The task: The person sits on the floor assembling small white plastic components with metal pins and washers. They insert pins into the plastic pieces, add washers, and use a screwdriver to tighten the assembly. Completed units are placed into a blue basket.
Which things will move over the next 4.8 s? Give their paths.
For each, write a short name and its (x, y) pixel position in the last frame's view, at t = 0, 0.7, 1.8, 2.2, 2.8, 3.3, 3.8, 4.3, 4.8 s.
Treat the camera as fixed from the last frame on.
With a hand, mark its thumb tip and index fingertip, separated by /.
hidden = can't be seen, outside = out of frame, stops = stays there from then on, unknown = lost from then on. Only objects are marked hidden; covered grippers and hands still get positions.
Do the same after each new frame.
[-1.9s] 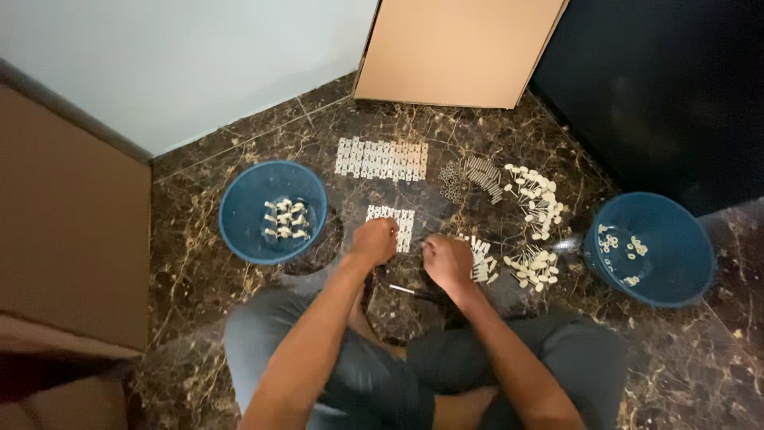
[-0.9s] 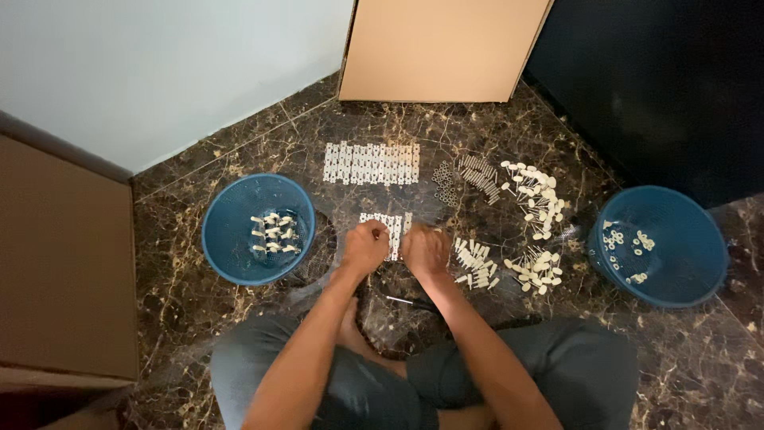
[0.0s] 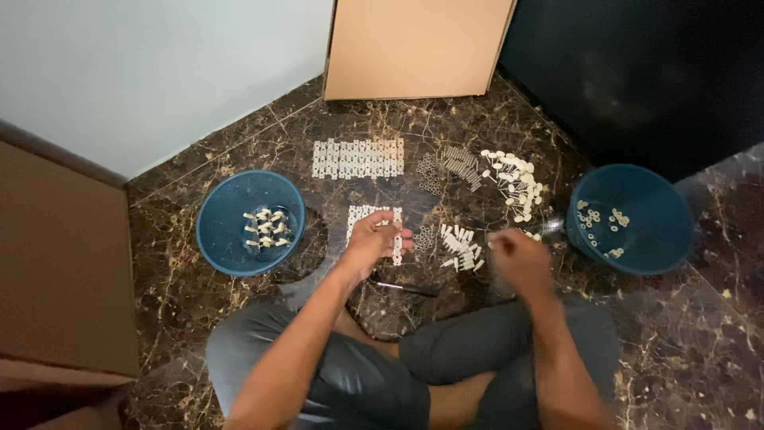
perforated metal mounting strip: (398, 236) (398, 249) (404, 255) (403, 254) (406, 255) (409, 261) stops
metal pin with white knob: hidden hidden hidden hidden (478, 240) (424, 251) stops
left hand: (399, 224)/(402, 220) (403, 226)/(404, 228) (409, 239)/(412, 236) (407, 240)/(412, 235) (405, 243)/(410, 231) (411, 250)/(413, 235) stops
right hand: (488, 245)/(487, 245) (526, 231)/(524, 232) (516, 256)/(526, 256) (513, 255)/(533, 256) (480, 240)/(488, 233) (431, 255)/(429, 246) stops

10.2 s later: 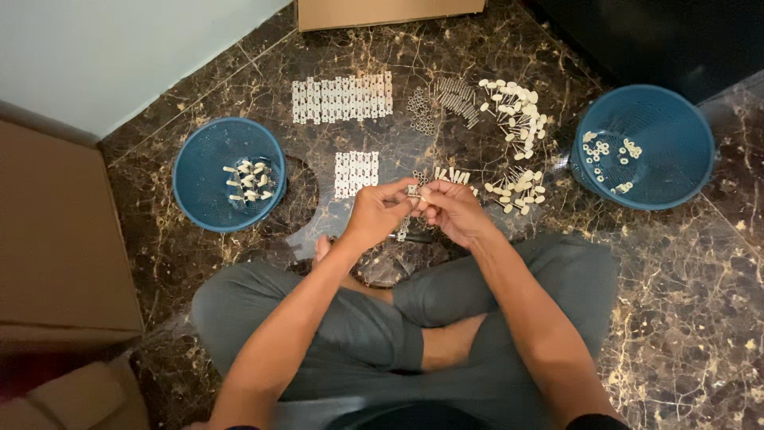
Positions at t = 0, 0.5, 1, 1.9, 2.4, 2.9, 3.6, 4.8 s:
right hand: (424, 193)/(421, 192) (423, 188)/(420, 199) (419, 191)/(417, 191) (420, 200)/(420, 176) (419, 198)/(419, 189) (426, 196)/(417, 192) (425, 193)/(419, 184) (424, 191)/(420, 200)

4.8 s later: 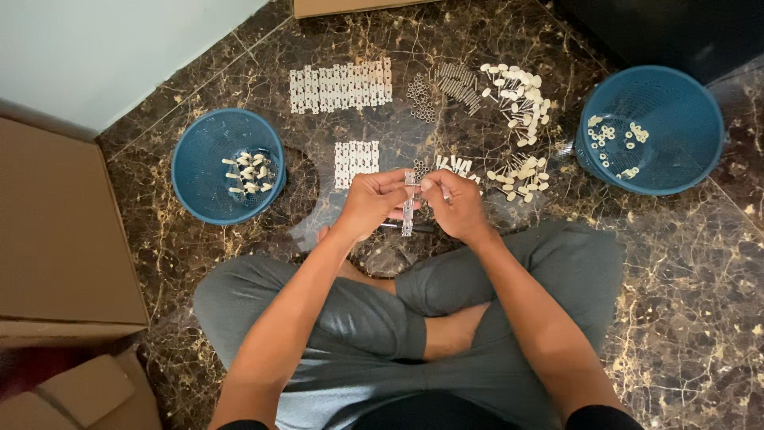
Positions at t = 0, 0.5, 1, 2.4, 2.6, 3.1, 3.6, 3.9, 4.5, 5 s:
perforated metal mounting strip: (408, 204) (408, 205) (407, 206) (412, 207) (411, 207) (412, 209) (417, 208) (411, 207) (410, 178) (403, 174)
left hand: (411, 190)/(410, 171) (410, 191)/(411, 172) (412, 189)/(411, 173) (413, 188)/(407, 177) (415, 190)/(410, 177) (410, 193)/(408, 181) (417, 186)/(418, 176) (410, 185)/(414, 178) (403, 178)/(411, 176) (402, 173)/(394, 194)
right hand: (424, 180)/(421, 190) (425, 180)/(421, 189) (424, 184)/(419, 177) (427, 190)/(419, 186) (423, 192)/(421, 186) (421, 189)/(418, 184) (423, 185)/(421, 181) (421, 184)/(419, 179) (422, 181)/(420, 177) (429, 181)/(429, 173)

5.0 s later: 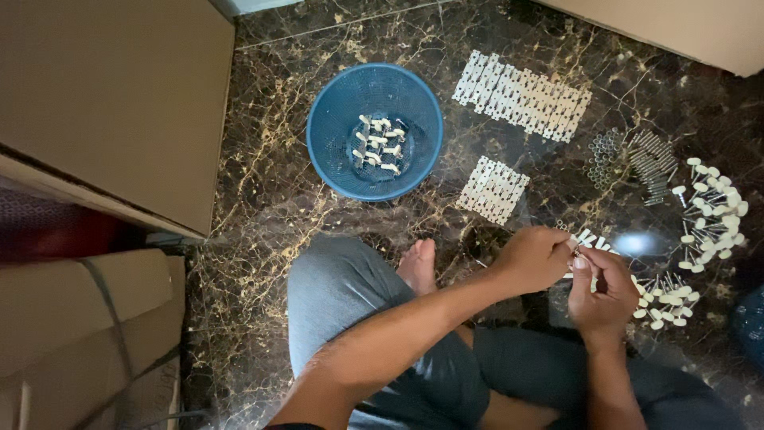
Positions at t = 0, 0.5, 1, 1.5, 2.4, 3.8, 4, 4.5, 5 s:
perforated metal mounting strip: (569, 246) (568, 246) hidden hidden (555, 265) (538, 247) (539, 249) (530, 245) (534, 252)
metal pin with white knob: (577, 252) (574, 253) (573, 252) (573, 252) (578, 250) (566, 236) (563, 236) (551, 231) (558, 239)
left hand: (566, 243)/(547, 262) (559, 246)/(543, 263) (564, 247)/(544, 261) (562, 244)/(545, 262) (563, 240)/(565, 240) (559, 235)/(561, 228) (556, 236)/(556, 229) (542, 230)/(544, 226) (549, 237)/(547, 232)
right hand: (581, 260)/(582, 249) (581, 261)/(581, 249) (579, 261)/(580, 250) (580, 260)/(581, 249) (590, 256)/(589, 245) (635, 252)/(635, 235) (675, 254)/(676, 243) (620, 260)/(613, 256) (593, 262)/(587, 252)

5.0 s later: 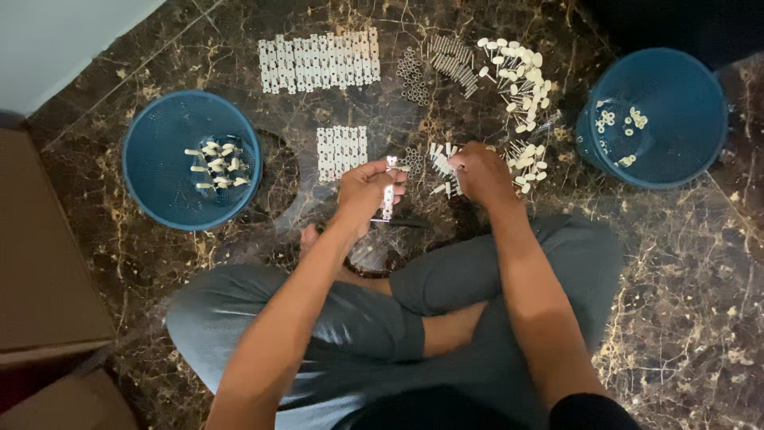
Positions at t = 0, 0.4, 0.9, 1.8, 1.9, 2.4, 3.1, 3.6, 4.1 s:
perforated metal mounting strip: (389, 190) (390, 189) (393, 187) (402, 186) (404, 187) (407, 188) (404, 188) (386, 176) (377, 175)
metal pin with white knob: (401, 168) (401, 168) (403, 166) (411, 162) (413, 162) (416, 165) (415, 166) (394, 153) (384, 151)
white plastic post: hidden (454, 162) (455, 161) (412, 172) (414, 172) hidden hidden hidden hidden
left hand: (391, 171)/(392, 167) (389, 173)/(393, 166) (391, 174)/(396, 165) (408, 174)/(403, 159) (409, 175)/(402, 159) (408, 180)/(404, 161) (408, 176)/(400, 158) (386, 168)/(381, 153) (375, 165)/(370, 151)
right hand: (459, 169)/(452, 163) (458, 168)/(453, 169) (460, 166)/(454, 161) (416, 170)/(413, 161) (417, 170)/(414, 162) (416, 170)/(413, 161) (410, 173)/(406, 149) (448, 138)/(444, 123) (426, 173)/(424, 174)

